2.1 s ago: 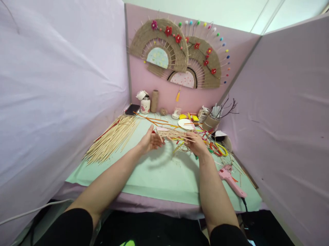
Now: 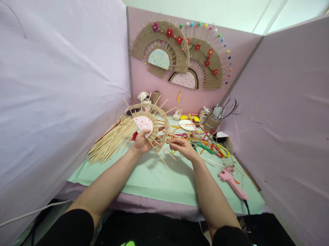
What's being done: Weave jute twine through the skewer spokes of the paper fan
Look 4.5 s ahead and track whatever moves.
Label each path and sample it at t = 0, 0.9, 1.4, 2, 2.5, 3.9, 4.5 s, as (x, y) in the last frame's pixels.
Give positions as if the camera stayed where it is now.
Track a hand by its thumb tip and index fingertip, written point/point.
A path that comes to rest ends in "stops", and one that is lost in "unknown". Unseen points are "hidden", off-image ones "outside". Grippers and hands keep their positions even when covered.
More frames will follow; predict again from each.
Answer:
semicircular fan with skewer spokes and pink paper center: (149, 120) (138, 115) (136, 115) (143, 119) (138, 117) (150, 125) (150, 123)
strand of jute twine: (172, 145) (179, 142) (171, 146) (163, 150) (179, 150) (178, 144) (179, 145)
left hand: (151, 131)/(164, 126) (143, 126)/(154, 117) (142, 124)/(153, 117) (149, 127)/(160, 123) (147, 126)/(156, 119) (157, 134)/(165, 129) (156, 135)/(166, 132)
right hand: (170, 145)/(167, 144) (180, 137)/(178, 138) (170, 145)/(168, 145) (162, 152)/(159, 152) (178, 148)/(176, 148) (176, 140)/(177, 144) (177, 141)/(178, 144)

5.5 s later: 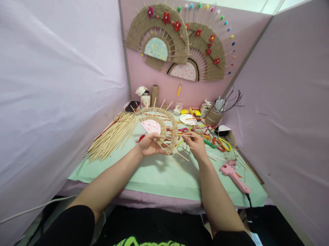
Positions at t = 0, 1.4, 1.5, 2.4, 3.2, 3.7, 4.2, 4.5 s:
semicircular fan with skewer spokes and pink paper center: (157, 124) (156, 123) (157, 123) (164, 130) (166, 132) (169, 138) (165, 132) (161, 131)
strand of jute twine: (184, 139) (192, 137) (191, 136) (193, 137) (194, 136) (192, 137) stops
left hand: (159, 137)/(170, 137) (155, 137)/(166, 136) (156, 139)/(167, 137) (158, 144)/(173, 138) (158, 146)/(172, 141) (161, 146)/(172, 146) (160, 141)/(161, 139) (160, 136)/(158, 133)
right hand: (183, 135)/(182, 137) (200, 130)/(201, 130) (197, 131)/(198, 129) (200, 130)/(200, 130) (198, 131)/(199, 131) (192, 132)/(192, 133) (191, 133)/(192, 134) (193, 134)/(195, 132)

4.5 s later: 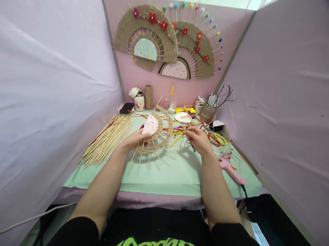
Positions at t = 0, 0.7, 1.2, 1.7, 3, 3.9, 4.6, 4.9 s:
semicircular fan with skewer spokes and pink paper center: (156, 131) (159, 135) (154, 126) (140, 114) (131, 115) (159, 133) (155, 140) (158, 144)
strand of jute twine: (185, 135) (186, 133) (182, 135) (181, 135) (187, 117) (181, 137) (184, 131) (186, 127)
left hand: (154, 136)/(153, 133) (153, 134)/(155, 140) (144, 128)/(151, 131) (132, 122)/(139, 123) (126, 121)/(133, 125) (152, 135)/(153, 136) (151, 142)/(153, 142) (153, 146)/(154, 146)
right hand: (186, 132)/(188, 129) (187, 130)/(188, 129) (183, 133)/(182, 132) (181, 133)/(180, 135) (188, 108)/(191, 103) (182, 129)/(181, 131) (188, 128)/(191, 125) (192, 127)/(195, 123)

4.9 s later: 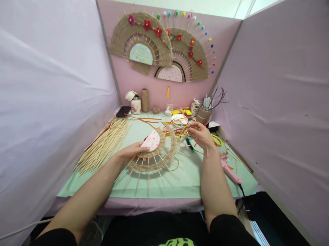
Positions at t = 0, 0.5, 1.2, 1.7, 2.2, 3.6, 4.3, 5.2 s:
semicircular fan with skewer spokes and pink paper center: (156, 147) (156, 146) (164, 155) (163, 156) (158, 173) (159, 175) (161, 178) (162, 168)
strand of jute twine: (184, 129) (183, 130) (177, 131) (174, 128) (174, 134) (170, 136) (179, 132) (170, 136)
left hand: (151, 150)/(152, 150) (149, 149)/(152, 151) (152, 148)/(149, 153) (167, 130)/(168, 132) (166, 144)/(173, 141) (169, 143)/(174, 149) (173, 150)/(176, 146) (167, 138)/(164, 133)
right hand: (189, 129)/(192, 125) (181, 132)/(181, 132) (173, 130)/(173, 132) (173, 131)/(175, 133) (176, 136)/(177, 134) (170, 135)/(169, 133) (184, 123)/(183, 125) (173, 142)/(170, 140)

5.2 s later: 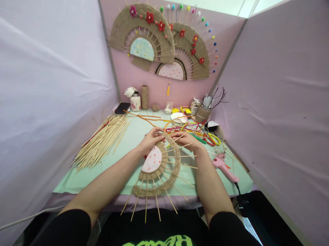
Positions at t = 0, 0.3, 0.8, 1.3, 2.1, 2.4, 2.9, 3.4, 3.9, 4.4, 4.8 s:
semicircular fan with skewer spokes and pink paper center: (160, 165) (159, 164) (157, 164) (156, 164) (154, 160) (154, 158) (154, 160) (155, 160) (156, 160) (156, 161) (155, 158)
strand of jute twine: (170, 134) (170, 132) (174, 134) (179, 128) (178, 127) (173, 134) (173, 135) (173, 135) (174, 134) (174, 134) (178, 130)
left hand: (166, 136)/(163, 131) (165, 134)/(162, 131) (163, 133)/(164, 131) (160, 132)/(163, 127) (155, 128)/(158, 124) (153, 126)/(155, 121) (157, 130)/(160, 127) (157, 130)/(160, 126) (154, 125)/(156, 127) (158, 136)/(162, 135) (156, 138)/(162, 131)
right hand: (172, 140)/(169, 138) (173, 138)/(171, 137) (174, 136)/(174, 138) (184, 125)/(181, 128) (187, 123)/(181, 126) (181, 126)/(172, 138) (173, 134)/(171, 139) (173, 134)/(172, 139) (174, 133)/(172, 139) (174, 133)/(173, 139) (179, 129)/(174, 137)

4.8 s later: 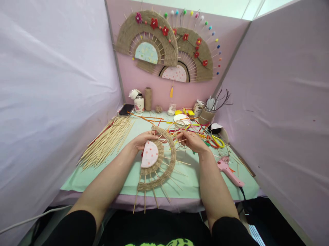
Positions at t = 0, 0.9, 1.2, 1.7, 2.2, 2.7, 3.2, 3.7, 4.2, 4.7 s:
semicircular fan with skewer spokes and pink paper center: (158, 159) (155, 154) (155, 150) (155, 145) (153, 142) (154, 139) (156, 139) (161, 138) (159, 135) (155, 129)
strand of jute twine: (180, 131) (184, 125) (183, 126) (182, 130) (182, 127) (184, 127) (178, 132) (182, 130) (186, 127) (186, 124)
left hand: (159, 139)/(165, 132) (154, 136)/(158, 126) (151, 132)/(155, 124) (148, 128)/(151, 116) (146, 127)/(149, 116) (145, 125)/(149, 118) (147, 125)/(151, 122) (154, 135)/(156, 134) (153, 133)/(154, 132) (149, 128)/(151, 127)
right hand: (182, 130)/(176, 139) (190, 123)/(184, 129) (189, 125)/(182, 131) (187, 127)/(176, 135) (186, 125)/(181, 130) (187, 125)/(181, 133) (178, 133)/(179, 136) (182, 132)/(184, 135) (190, 125)/(182, 133) (190, 124)/(187, 128)

